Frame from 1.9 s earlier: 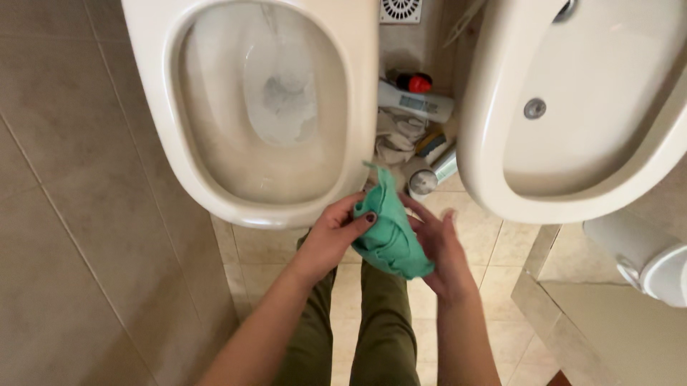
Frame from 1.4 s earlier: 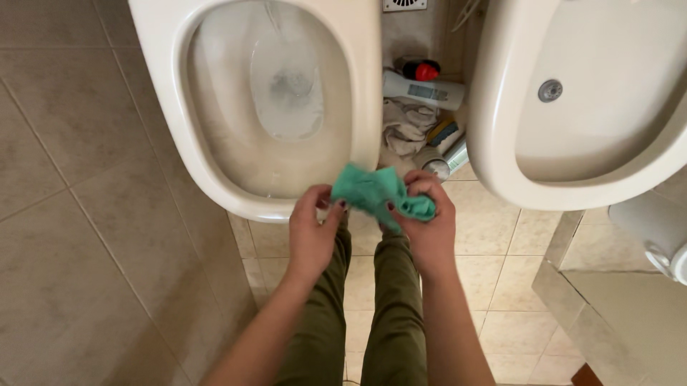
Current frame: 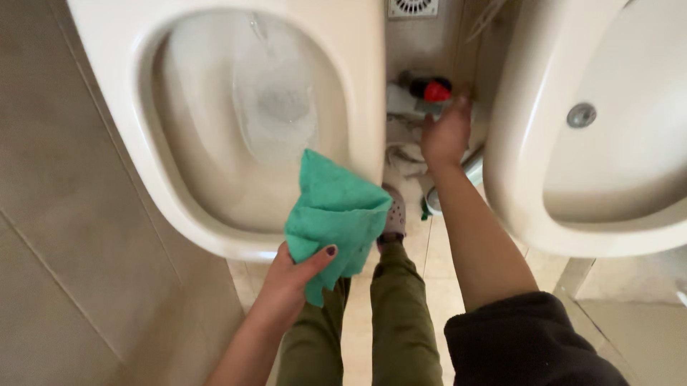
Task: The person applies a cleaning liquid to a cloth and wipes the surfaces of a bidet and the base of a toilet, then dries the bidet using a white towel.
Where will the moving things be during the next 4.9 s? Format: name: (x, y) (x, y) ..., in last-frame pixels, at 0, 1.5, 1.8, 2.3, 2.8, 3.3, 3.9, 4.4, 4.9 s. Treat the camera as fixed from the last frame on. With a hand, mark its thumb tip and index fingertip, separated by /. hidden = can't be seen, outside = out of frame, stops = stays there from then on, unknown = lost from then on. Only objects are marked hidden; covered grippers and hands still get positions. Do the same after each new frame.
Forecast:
green cloth: (335, 220) (350, 288) outside hidden hidden hidden hidden hidden hidden
white Cif gel bottle: (427, 110) (464, 235) outside hidden hidden hidden hidden hidden hidden
left hand: (327, 249)/(328, 232) (341, 340)/(341, 317) outside unknown
right hand: (430, 117)/(459, 93) (442, 254)/(433, 210) outside/(455, 328) unknown

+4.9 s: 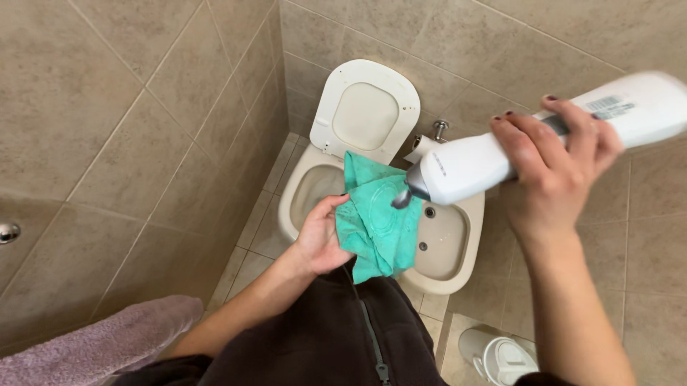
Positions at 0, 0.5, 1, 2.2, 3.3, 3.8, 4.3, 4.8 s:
green cloth: (378, 218) (415, 218) (468, 272) (615, 301) (596, 287) (597, 283) (592, 286) (590, 278)
white Cif gel bottle: (547, 139) (534, 214) (595, 353) outside outside outside outside outside
left hand: (344, 195)/(379, 198) (383, 196)/(416, 201) (447, 243)/(470, 254) (606, 276)/(611, 283) (590, 264)/(593, 270) (592, 261)/(596, 268) (586, 263)/(593, 270) (585, 257)/(590, 262)
right hand: (506, 133)/(499, 129) (471, 220)/(494, 195) (542, 322)/(560, 314) outside outside outside outside outside

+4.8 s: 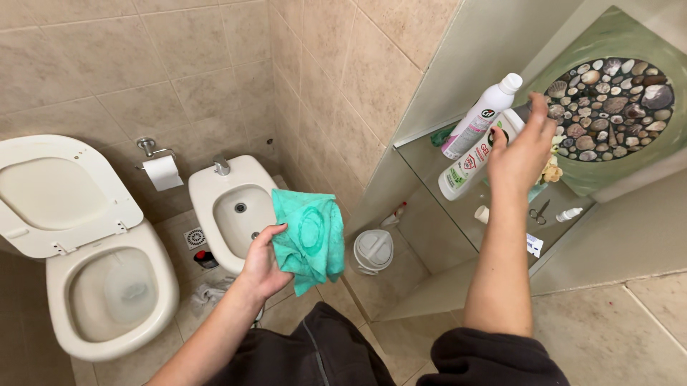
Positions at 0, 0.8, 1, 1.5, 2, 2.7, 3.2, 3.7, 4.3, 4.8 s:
green cloth: (308, 236) (295, 256) (274, 272) (253, 315) (356, 329) (356, 274) (337, 237) (337, 236) (351, 267) (341, 286)
white Cif gel bottle: (481, 155) (497, 236) (497, 236) (497, 236) hidden hidden hidden hidden hidden hidden
left hand: (282, 226)/(306, 222) (263, 237)/(296, 236) (245, 255)/(277, 254) (227, 306)/(240, 296) (251, 324)/(262, 321) (295, 320)/(301, 317) (290, 300)/(271, 287) (291, 297)/(275, 283) (287, 296)/(273, 282) (283, 303)/(281, 292)
right hand: (493, 130)/(535, 93) (339, 235)/(341, 209) (300, 250)/(296, 235) (304, 319)/(270, 313) (363, 337)/(361, 325) (352, 287)/(354, 269) (337, 246)/(333, 231) (334, 237)/(334, 223) (351, 272)/(349, 256) (346, 302)/(337, 286)

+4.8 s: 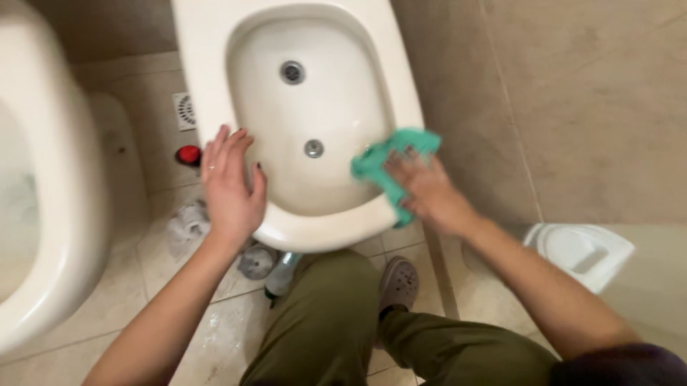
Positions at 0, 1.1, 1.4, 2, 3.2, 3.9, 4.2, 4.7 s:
green cloth: (397, 163) (402, 144) (398, 139) (399, 139) (417, 142) (401, 136) (401, 143) (391, 92)
black bottle with red cap: (190, 157) (190, 157) (190, 157) (190, 157) (172, 346) (141, 339) stops
white towel: (189, 227) (220, 223) (196, 242) (188, 261) (157, 292) (191, 231) (240, 232) (222, 229)
yellow and green sponge: hidden (220, 252) (174, 285) (123, 328) stops
pale blue bottle with green cap: (282, 273) (252, 220) (197, 259) (145, 322) stops
silver-topped spray can: (257, 261) (223, 276) (163, 319) (95, 381) stops
left hand: (255, 168)/(253, 139) (273, 234)/(279, 205) (232, 261)/(221, 224) (218, 241)/(195, 220) (205, 352)/(181, 316) (197, 253)/(198, 242) (226, 237)/(231, 225) (269, 191)/(278, 172)
right hand: (401, 201)/(387, 162) (408, 168)/(397, 144) (407, 164)/(394, 141) (408, 162)/(392, 139) (431, 151)/(416, 132) (410, 160)/(394, 138) (399, 177)/(390, 144) (399, 106)/(414, 67)

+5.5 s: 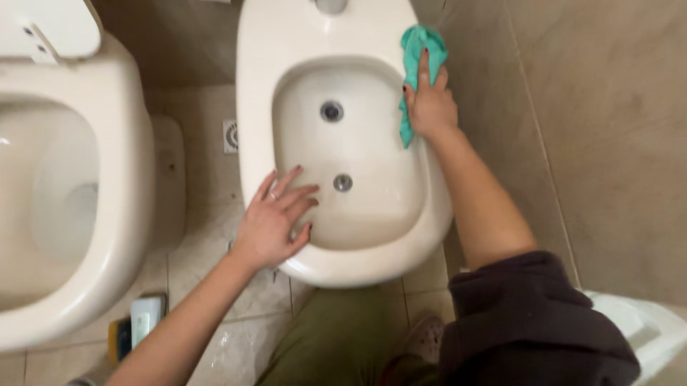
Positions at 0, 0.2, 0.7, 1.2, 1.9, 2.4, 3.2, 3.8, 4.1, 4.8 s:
green cloth: (422, 66) (433, 158) (432, 106) (437, 188) (334, 251) (310, 254) (214, 246) (468, 222) (473, 221) (452, 216)
left hand: (307, 230)/(313, 209) (305, 228)/(311, 207) (311, 223)/(315, 210) (305, 234)/(311, 218) (252, 231)/(261, 223) (206, 253)/(213, 247) (150, 252)/(137, 230) (249, 302)/(246, 301) (255, 337)/(246, 326) (363, 287)/(369, 288)
right hand: (406, 92)/(429, 54) (411, 188)/(441, 148) (431, 102)/(447, 85) (425, 213)/(448, 184) (330, 296)/(317, 254) (307, 299)/(288, 260) (240, 247)/(230, 233) (506, 245)/(483, 209) (508, 240)/(484, 208) (492, 233)/(459, 204)

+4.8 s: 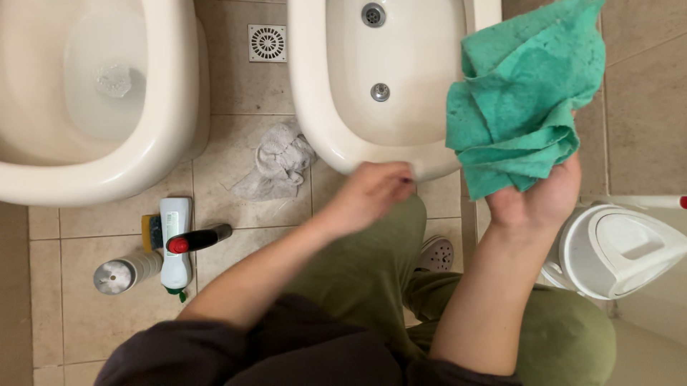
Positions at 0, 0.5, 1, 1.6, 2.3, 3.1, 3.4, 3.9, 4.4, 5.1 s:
green cloth: (524, 99) (459, 148) (327, 128) (328, 137) (321, 91) (484, 138) (458, 152) (503, 59) (481, 130) hidden
left hand: (404, 179)/(410, 181) (242, 171)/(225, 163) (275, 162)/(274, 157) (289, 155)/(294, 150) (259, 150)/(267, 148) (309, 127)/(309, 109) (389, 134)/(389, 113) (427, 150)/(413, 118) (415, 129)/(417, 106) outside
right hand: (568, 116)/(535, 84) (473, 135)/(470, 127) (299, 162)/(285, 118) (321, 149)/(305, 139) (311, 109)/(290, 86) (471, 159)/(454, 140) (454, 178)/(451, 143) (520, 33)/(539, 10) (497, 112)/(529, 113) unknown

